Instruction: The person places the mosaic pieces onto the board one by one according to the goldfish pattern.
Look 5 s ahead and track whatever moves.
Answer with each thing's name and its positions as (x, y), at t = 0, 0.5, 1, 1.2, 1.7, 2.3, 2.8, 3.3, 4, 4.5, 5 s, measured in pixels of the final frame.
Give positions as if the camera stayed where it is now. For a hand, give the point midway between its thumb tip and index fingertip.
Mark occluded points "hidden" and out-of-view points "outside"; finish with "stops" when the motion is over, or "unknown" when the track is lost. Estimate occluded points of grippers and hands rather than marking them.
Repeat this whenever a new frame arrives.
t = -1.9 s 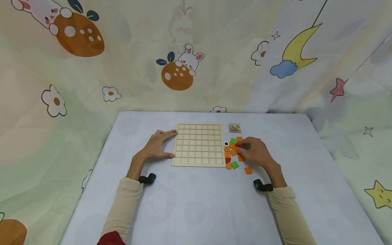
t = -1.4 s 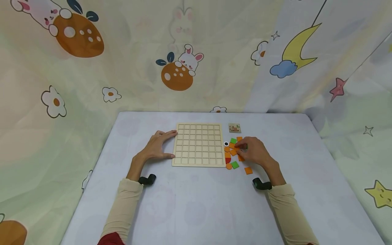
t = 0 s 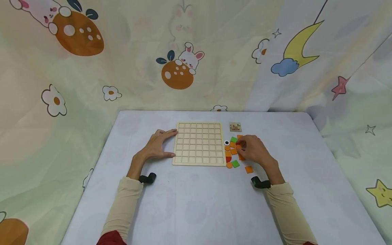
orange round mosaic piece: (238, 147) (232, 144) (219, 147) (216, 147) (209, 149) (198, 148) (188, 147) (183, 147) (179, 146) stops
right hand: (239, 148) (232, 145) (219, 149) (216, 149) (209, 151) (197, 149) (187, 148) (182, 147) (179, 147) (179, 147) (198, 143)

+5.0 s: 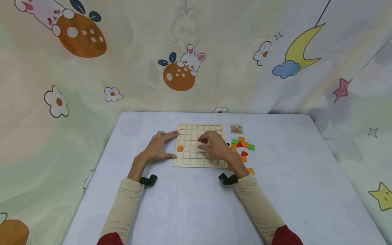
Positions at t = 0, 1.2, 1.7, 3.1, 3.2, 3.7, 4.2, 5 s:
orange round mosaic piece: (228, 150) (228, 150) (228, 150) (226, 146) (225, 146) (218, 147) (208, 144) (193, 139)
right hand: (199, 145) (230, 150) (229, 151) (227, 148) (226, 148) (218, 148) (208, 146) (193, 140)

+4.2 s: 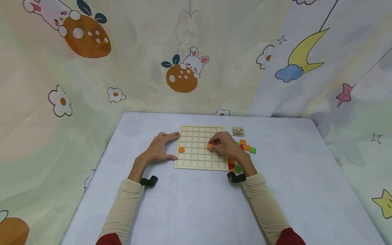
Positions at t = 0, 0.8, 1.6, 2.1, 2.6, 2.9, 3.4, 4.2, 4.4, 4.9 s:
orange round mosaic piece: (209, 146) (195, 141) (186, 138) stops
right hand: (210, 148) (194, 142) (185, 138) (184, 138) (184, 138) (184, 139) (189, 137) (220, 143) (223, 146) (228, 155)

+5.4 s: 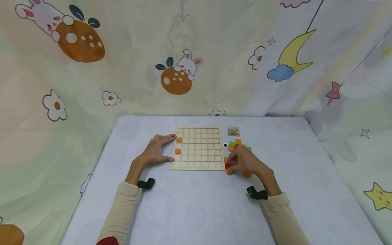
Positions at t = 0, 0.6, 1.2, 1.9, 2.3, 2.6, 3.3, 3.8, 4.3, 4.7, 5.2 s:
orange round mosaic piece: (228, 171) (229, 171) (229, 168) (216, 159) (203, 158) (197, 158) (188, 158) (185, 157) stops
right hand: (229, 170) (231, 175) (231, 170) (216, 162) (203, 159) (196, 159) (188, 159) (185, 157) (185, 157) (184, 157) (197, 153)

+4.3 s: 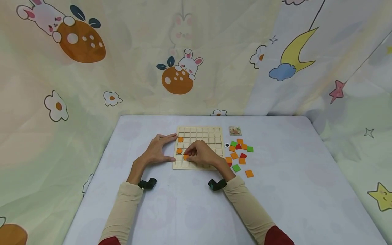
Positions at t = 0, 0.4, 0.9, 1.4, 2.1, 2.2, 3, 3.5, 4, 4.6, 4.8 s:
red quarter-circle mosaic piece: (243, 156) (243, 156) (243, 156) (243, 156) (243, 156) (243, 156) (242, 155) (232, 153) (214, 153) (204, 156) (203, 156)
right hand: (186, 157) (186, 157) (198, 153) (224, 151) (244, 156) (244, 157) (244, 156) (232, 155) (214, 155) (205, 158) (204, 159)

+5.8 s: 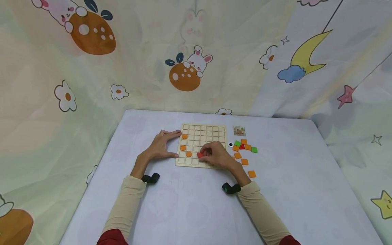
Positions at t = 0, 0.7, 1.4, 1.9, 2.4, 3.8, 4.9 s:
black and white eye piece: (230, 144) (230, 144) (230, 144) (230, 144) (230, 144) (230, 142) (214, 145)
right hand: (201, 159) (197, 158) (197, 157) (197, 156) (199, 156) (231, 144) (214, 147)

